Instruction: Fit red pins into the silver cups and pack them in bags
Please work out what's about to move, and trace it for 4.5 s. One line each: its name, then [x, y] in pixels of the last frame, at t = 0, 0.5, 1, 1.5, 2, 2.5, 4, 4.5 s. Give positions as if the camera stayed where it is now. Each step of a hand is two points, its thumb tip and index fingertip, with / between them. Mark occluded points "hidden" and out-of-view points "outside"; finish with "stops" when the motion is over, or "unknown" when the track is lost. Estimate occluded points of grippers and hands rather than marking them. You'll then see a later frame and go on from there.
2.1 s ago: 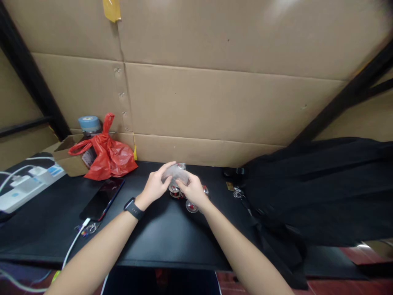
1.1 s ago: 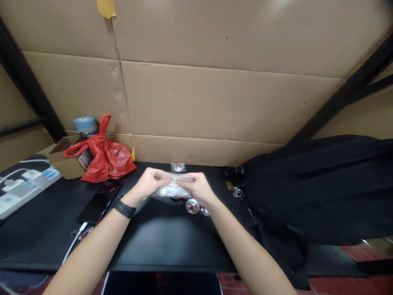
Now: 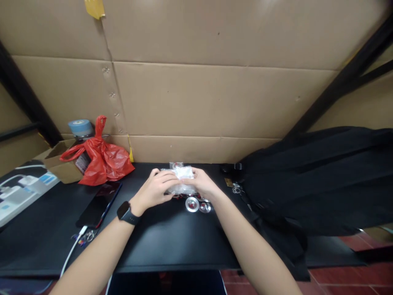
stack of clear plastic bags: [181, 180] [182, 183] [149, 163] [150, 167] [151, 163] stops
small clear bag with a packed part: [176, 165] [176, 165] [176, 165] [176, 165] [176, 165] [176, 165] [195, 176] [198, 178]
left hand: [174, 193]/[182, 185] [170, 188]/[180, 192] [148, 171]/[151, 171] [155, 180]/[155, 174] [157, 177]/[156, 169] [158, 173]/[156, 171] [156, 171]/[156, 168] [157, 173]/[157, 171]
right hand: [180, 182]/[180, 173] [181, 184]/[180, 167] [188, 175]/[185, 169] [189, 176]/[187, 172] [182, 176]/[180, 173] [181, 174]/[180, 173] [200, 167]/[202, 162] [202, 165]/[203, 165]

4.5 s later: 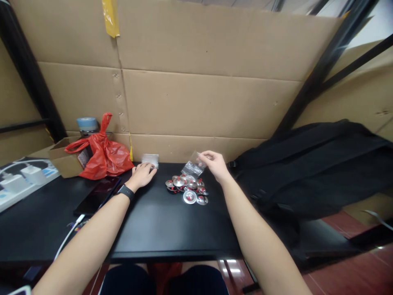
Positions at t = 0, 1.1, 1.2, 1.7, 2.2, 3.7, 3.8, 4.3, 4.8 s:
small clear bag with a packed part: [194, 166] [164, 166] [153, 162] [155, 162] hidden hidden hidden hidden hidden
silver cup: hidden hidden hidden [178, 181] [177, 176] [202, 175] stops
silver cup: hidden hidden hidden hidden hidden [176, 180] [176, 180] [176, 178] [173, 166]
red pin: hidden hidden hidden hidden hidden hidden hidden [169, 178] [169, 166]
left hand: [156, 169]/[155, 169] [163, 172]/[165, 173] [153, 168]/[155, 169] [155, 170]/[154, 168] [158, 170]/[159, 166] [168, 183]/[167, 181] [170, 182]/[168, 183] [171, 177]/[171, 179] [168, 168]/[165, 163]
right hand: [198, 156]/[199, 159] [182, 167]/[181, 163] [182, 167]/[181, 164] [181, 178]/[177, 173] [178, 174]/[175, 173] [202, 177]/[202, 174] [199, 175]/[200, 173] [170, 186]/[171, 180] [170, 171]/[175, 165]

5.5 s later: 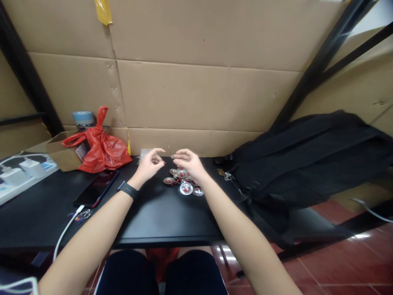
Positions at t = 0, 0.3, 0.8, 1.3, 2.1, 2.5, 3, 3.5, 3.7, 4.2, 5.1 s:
silver cup: [176, 157] [199, 160] [198, 166] hidden hidden hidden hidden hidden hidden hidden hidden
red pin: [157, 158] [156, 166] [154, 171] hidden hidden hidden [155, 174] [155, 174] [155, 174] [155, 174] hidden
silver cup: hidden [181, 173] [181, 173] [181, 173] [175, 169] [173, 165] [192, 160] [198, 168] hidden hidden hidden
red pin: hidden hidden hidden [182, 174] [174, 168] [170, 164] [155, 167] [155, 170] hidden hidden hidden
silver cup: hidden hidden hidden hidden hidden hidden hidden hidden hidden [188, 166] [191, 159]
red pin: hidden hidden hidden hidden hidden hidden hidden hidden hidden [184, 166] [164, 162]
left hand: [165, 163]/[165, 154] [153, 167]/[155, 167] [154, 173]/[155, 173] [158, 170]/[160, 171] [173, 169]/[173, 167] [171, 165]/[171, 167] [155, 167]/[153, 168] [155, 169]/[153, 172] [156, 170]/[154, 173] [158, 166]/[159, 169] [161, 165]/[160, 167]
right hand: [174, 161]/[177, 155] [198, 164]/[199, 160] [194, 167]/[194, 165] [181, 178]/[178, 169] [173, 165]/[181, 168] [170, 164]/[174, 166] [188, 162]/[192, 160] [196, 168]/[195, 169] [189, 171]/[191, 171] [185, 166]/[186, 168] [186, 160]/[190, 155]

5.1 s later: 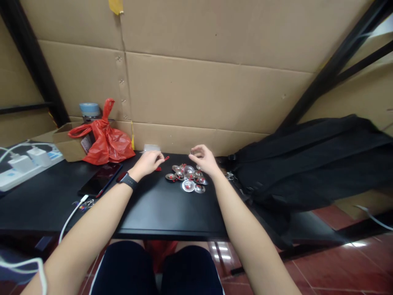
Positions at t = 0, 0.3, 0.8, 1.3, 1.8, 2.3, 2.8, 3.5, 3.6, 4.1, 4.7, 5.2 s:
silver cup: [194, 156] [200, 166] hidden hidden hidden hidden hidden hidden hidden hidden hidden hidden
red pin: [166, 158] [159, 164] [159, 168] hidden hidden hidden hidden hidden hidden hidden hidden hidden
silver cup: hidden hidden [183, 169] [183, 168] [177, 162] [177, 160] [201, 163] hidden hidden hidden hidden hidden
red pin: hidden hidden hidden hidden [174, 161] [173, 159] [159, 164] [159, 167] [159, 167] hidden hidden hidden
silver cup: hidden hidden hidden hidden hidden hidden hidden hidden [199, 168] [183, 159] [178, 159] [197, 154]
red pin: hidden hidden hidden hidden hidden hidden hidden hidden hidden [182, 160] [174, 159] [164, 160]
left hand: [164, 161]/[163, 163] [156, 165]/[156, 167] [158, 164]/[159, 166] [165, 167]/[166, 169] [176, 164]/[174, 163] [175, 161]/[174, 163] [158, 163]/[156, 166] [158, 165]/[157, 166] [158, 164]/[158, 165] [172, 164]/[176, 161] [175, 161]/[174, 163] [162, 160]/[161, 162]
right hand: [189, 157]/[194, 152] [198, 168]/[201, 164] [186, 169]/[184, 166] [182, 173]/[182, 174] [174, 161]/[174, 163] [174, 162]/[175, 160] [200, 164]/[200, 162] [198, 171]/[197, 171] [199, 170]/[199, 171] [183, 157]/[183, 158] [175, 160]/[178, 161] [192, 158]/[193, 154]

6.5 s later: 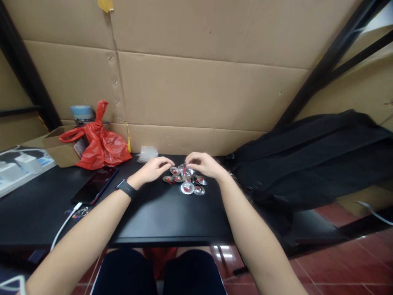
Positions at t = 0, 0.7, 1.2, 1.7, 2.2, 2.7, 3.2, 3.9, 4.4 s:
silver cup: [182, 166] [195, 159] [198, 167] hidden hidden hidden hidden hidden hidden
red pin: [181, 166] [160, 164] [157, 168] hidden hidden hidden hidden hidden hidden
silver cup: hidden hidden [182, 168] [181, 168] [176, 161] [176, 163] [199, 164] hidden hidden
red pin: hidden hidden hidden hidden [173, 161] [172, 162] [158, 167] hidden hidden
silver cup: hidden hidden hidden hidden hidden hidden [173, 170] [173, 171] [177, 160]
left hand: [172, 164]/[175, 167] [159, 162]/[158, 164] [158, 163]/[155, 168] [165, 166]/[163, 169] [174, 165]/[174, 164] [172, 165]/[172, 164] [157, 167]/[156, 168] [172, 171]/[172, 174] [174, 163]/[174, 164]
right hand: [186, 166]/[186, 167] [197, 157]/[196, 158] [202, 162]/[200, 163] [182, 165]/[181, 167] [175, 161]/[176, 161] [170, 166]/[173, 161] [196, 166]/[199, 164] [192, 158]/[189, 158] [173, 168]/[173, 158]

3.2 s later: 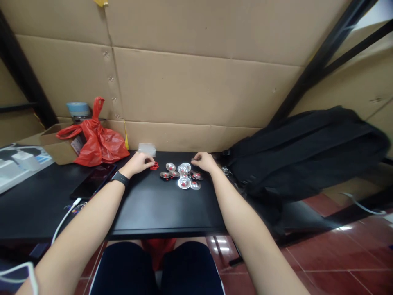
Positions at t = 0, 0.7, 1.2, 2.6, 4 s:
silver cup: [170, 166] [170, 167] [174, 156] hidden hidden
silver cup: [174, 173] [174, 173] [174, 173] [170, 159] hidden
left hand: [154, 164]/[154, 164] [169, 167]/[169, 170] [170, 160]/[170, 160] [167, 159]/[166, 157] [171, 176]/[171, 177]
right hand: [193, 162]/[195, 160] [188, 154]/[185, 154] [169, 164]/[170, 154] [166, 164]/[165, 158] [185, 158]/[182, 154]

